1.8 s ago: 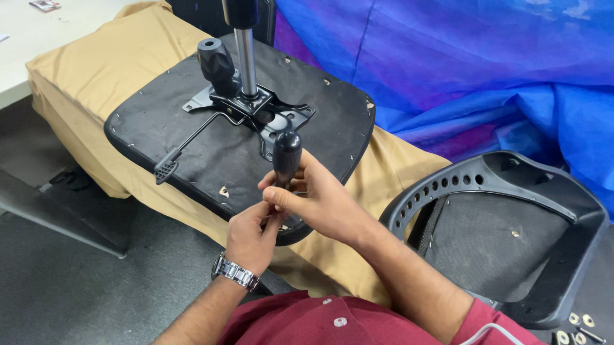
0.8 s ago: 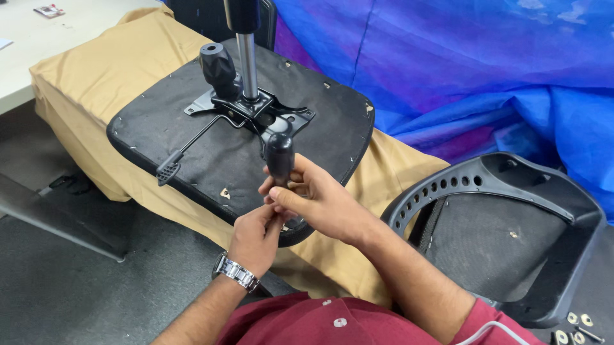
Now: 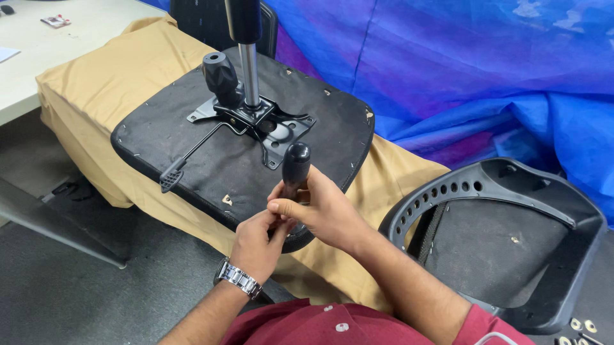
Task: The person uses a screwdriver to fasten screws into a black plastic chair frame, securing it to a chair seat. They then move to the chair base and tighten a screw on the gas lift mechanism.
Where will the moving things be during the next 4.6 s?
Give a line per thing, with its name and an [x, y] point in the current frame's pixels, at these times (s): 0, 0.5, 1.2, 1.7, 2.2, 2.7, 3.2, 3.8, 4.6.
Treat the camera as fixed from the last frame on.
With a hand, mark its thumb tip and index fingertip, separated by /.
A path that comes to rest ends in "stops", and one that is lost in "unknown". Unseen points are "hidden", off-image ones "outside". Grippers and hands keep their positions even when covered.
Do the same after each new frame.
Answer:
black-handled screwdriver: [295, 172] [287, 163] [286, 165] [290, 166] [280, 175] [287, 169] [293, 173] [294, 172] [298, 171]
right hand: [275, 202]/[280, 189] [277, 200]/[272, 181] [275, 198]/[272, 180] [277, 194]/[273, 176] [272, 208]/[279, 189] [277, 204]/[271, 180] [275, 205]/[282, 188] [274, 203]/[281, 192] [278, 201]/[270, 181]

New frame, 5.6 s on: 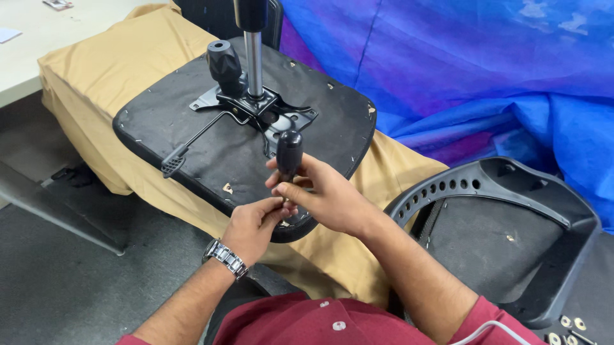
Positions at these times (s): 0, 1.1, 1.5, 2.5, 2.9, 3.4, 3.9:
right hand: [279, 190]/[272, 169] [281, 189]/[279, 179] [281, 191]/[282, 180] [281, 194]/[277, 180] [279, 196]/[276, 183] [282, 195]/[296, 177] [278, 196]/[276, 175]

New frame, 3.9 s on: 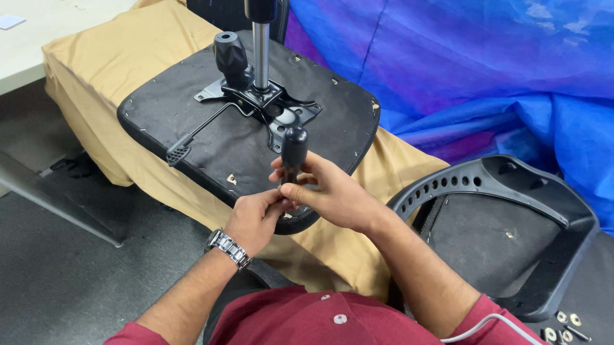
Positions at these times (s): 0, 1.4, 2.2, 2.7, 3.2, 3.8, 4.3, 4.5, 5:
left hand: [290, 200]/[294, 197] [288, 208]/[287, 199] [290, 202]/[295, 200] [288, 203]/[293, 195] [282, 205]/[290, 202] [286, 209]/[287, 202] [281, 212]/[288, 207] stops
right hand: [281, 191]/[279, 170] [279, 195]/[291, 177] [283, 191]/[283, 180] [285, 192]/[280, 171] [277, 196]/[286, 182] [284, 195]/[279, 175] [276, 197]/[288, 182] [274, 197]/[292, 183] [271, 193]/[294, 183]

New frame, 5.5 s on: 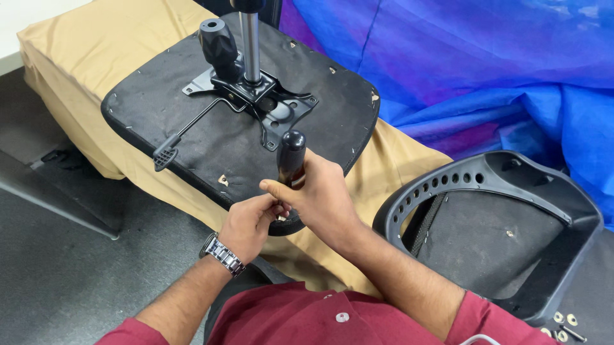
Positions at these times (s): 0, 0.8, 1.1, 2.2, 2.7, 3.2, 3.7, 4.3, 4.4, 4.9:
black-handled screwdriver: [291, 159] [282, 155] [287, 155] [274, 167] [280, 165] [273, 157] [286, 159] [274, 161] stops
right hand: [265, 183]/[289, 175] [268, 190]/[285, 171] [278, 190]/[274, 180] [267, 201]/[277, 182] [264, 201]/[269, 180] [267, 190]/[266, 174] [267, 195]/[274, 179] [265, 194]/[288, 175] [267, 198]/[277, 178] [268, 197]/[264, 184]

